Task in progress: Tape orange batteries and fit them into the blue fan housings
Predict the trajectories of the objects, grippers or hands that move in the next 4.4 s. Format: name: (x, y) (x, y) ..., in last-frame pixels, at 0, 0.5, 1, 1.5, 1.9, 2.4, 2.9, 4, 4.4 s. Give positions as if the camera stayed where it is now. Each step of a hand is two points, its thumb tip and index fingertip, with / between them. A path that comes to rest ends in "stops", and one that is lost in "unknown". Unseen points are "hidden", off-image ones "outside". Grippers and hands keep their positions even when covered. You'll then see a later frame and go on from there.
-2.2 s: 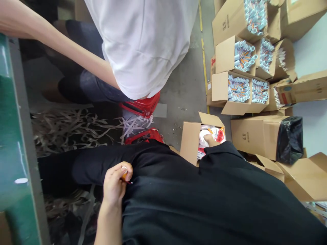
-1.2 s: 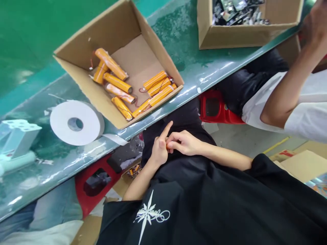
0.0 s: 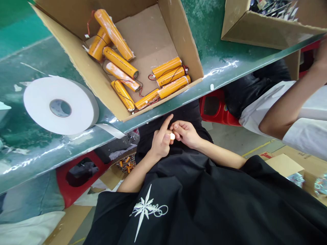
orange battery: (172, 137) (174, 133) (168, 135) (169, 136) (173, 138) (171, 139) (170, 141) hidden (166, 143)
left hand: (168, 132)/(172, 115) (174, 136)/(173, 115) (172, 138)/(172, 130) (176, 142)/(174, 131) (178, 141)/(176, 133) (178, 142)/(175, 132) (177, 143)/(174, 135) unknown
right hand: (174, 125)/(171, 130) (172, 137)/(170, 134) (182, 123)/(176, 125) (173, 137)/(174, 135) (178, 124)/(178, 131) (174, 135)/(170, 137) (172, 134)/(168, 136) (177, 127)/(169, 127) (177, 126)/(169, 134)

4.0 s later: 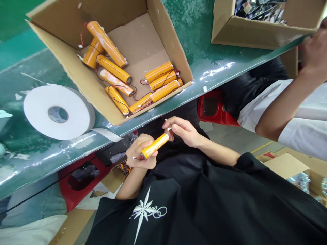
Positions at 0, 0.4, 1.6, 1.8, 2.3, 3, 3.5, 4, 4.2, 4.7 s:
orange battery: hidden (160, 145) (151, 136) (152, 136) (154, 141) (164, 134) (153, 145) (150, 157) (148, 153) (137, 142)
right hand: (170, 129)/(164, 130) (170, 129)/(164, 137) (168, 131)/(164, 129) (168, 130)/(169, 127) (165, 143)/(161, 139) (216, 114)/(214, 114) (218, 115)/(217, 120) (203, 129)/(205, 130) (161, 161)/(154, 142) (136, 151)/(130, 146)

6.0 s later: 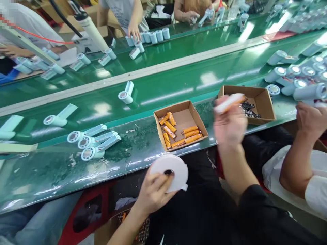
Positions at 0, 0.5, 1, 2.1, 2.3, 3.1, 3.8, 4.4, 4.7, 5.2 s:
orange battery: (230, 103) (226, 124) (171, 93) (189, 84) stops
white tape roll: (169, 174) (138, 152) (138, 152) (138, 154) (137, 157) (134, 150) (138, 149) (138, 149) (138, 148) (126, 154)
orange battery: (172, 119) (172, 119) (172, 119) (172, 119) (172, 119) (174, 120) (182, 170) (186, 176) (185, 165) (178, 183)
light blue fan housing: (126, 94) (128, 88) (153, 99) (190, 81) stops
left hand: (169, 181)/(167, 169) (138, 96)/(133, 92) (153, 99)/(154, 100) (142, 151)/(142, 144) (139, 169)/(139, 158) (149, 157)/(141, 146) (164, 165)/(168, 165) (158, 171)/(156, 159) (143, 162)/(142, 151) (135, 167)/(135, 156)
right hand: (223, 113)/(219, 108) (226, 127)/(233, 118) (167, 93)/(165, 86) (185, 125)/(182, 122) (173, 124)/(175, 118) (180, 123)/(177, 122) (183, 178)/(178, 168) (185, 183)/(182, 175) (184, 177)/(180, 167) (179, 188)/(174, 183)

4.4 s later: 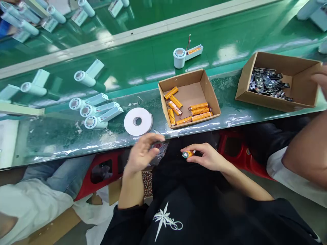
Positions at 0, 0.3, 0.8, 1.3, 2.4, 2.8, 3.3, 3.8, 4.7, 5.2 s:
white tape roll: (138, 121) (139, 120) (125, 125) (162, 138) (148, 133) stops
orange battery: (188, 154) (189, 144) (179, 159) (186, 139) (233, 125) (246, 102) (176, 40) (175, 44) (176, 59) (181, 55)
light blue fan housing: (102, 119) (102, 119) (102, 119) (102, 119) (103, 114) (152, 67) (167, 63) (172, 61) (173, 61) (178, 61)
left hand: (159, 146)/(157, 133) (145, 136)/(143, 124) (136, 139)/(135, 128) (152, 148)/(166, 144) (107, 123)/(108, 118) (145, 75)/(151, 72) (161, 65)/(162, 66) (162, 66)/(165, 68) (175, 45)/(174, 49) (176, 45)/(178, 47)
right hand: (186, 160)/(184, 153) (187, 156)/(182, 145) (179, 164)/(174, 159) (182, 147)/(181, 143) (228, 129)/(231, 121) (238, 109)/(259, 89) (174, 46)/(174, 32) (173, 51)/(172, 44) (174, 63)/(172, 61) (180, 60)/(178, 59)

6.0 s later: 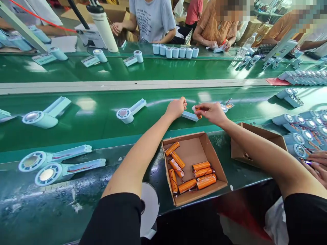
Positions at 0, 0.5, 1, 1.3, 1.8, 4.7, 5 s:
orange battery: (197, 111) (207, 110) (207, 113) hidden hidden hidden hidden
light blue fan housing: (188, 114) (191, 114) (193, 114) (192, 112) (193, 112) hidden (214, 110)
light blue fan housing: (130, 112) (130, 112) (130, 112) (130, 112) (138, 114) hidden hidden
light blue fan housing: (4, 116) (4, 116) (4, 116) (4, 116) (4, 116) (18, 214) (87, 217)
left hand: (184, 105)/(185, 105) (188, 105)/(189, 105) (191, 105)/(192, 105) (193, 105)/(195, 105) (138, 118)/(132, 113) (14, 232)/outside (80, 241)/(78, 238)
right hand: (194, 111)/(193, 108) (196, 113)/(195, 110) (195, 116)/(192, 113) (194, 118)/(192, 115) (196, 116)/(195, 114) unknown

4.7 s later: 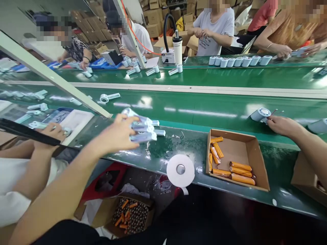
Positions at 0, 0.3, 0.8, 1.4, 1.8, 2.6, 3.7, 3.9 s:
white tape roll: (180, 170) (180, 170) (180, 171) (187, 155) (192, 164) (197, 169) (183, 165) (182, 166)
orange battery: (217, 140) (217, 140) (217, 140) (217, 140) (233, 154) (249, 203) (228, 214) (227, 217)
light blue fan housing: hidden (267, 118) (292, 127) (292, 127) (292, 127) (292, 127) hidden hidden
light blue fan housing: (139, 136) (155, 156) (150, 157) stops
left hand: (138, 142)/(132, 139) (151, 165)/(150, 164) (177, 180)/(186, 174) (186, 169)/(192, 164) (190, 177)/(197, 172) (192, 182)/(205, 176) (184, 183)/(191, 169) (183, 185)/(191, 171)

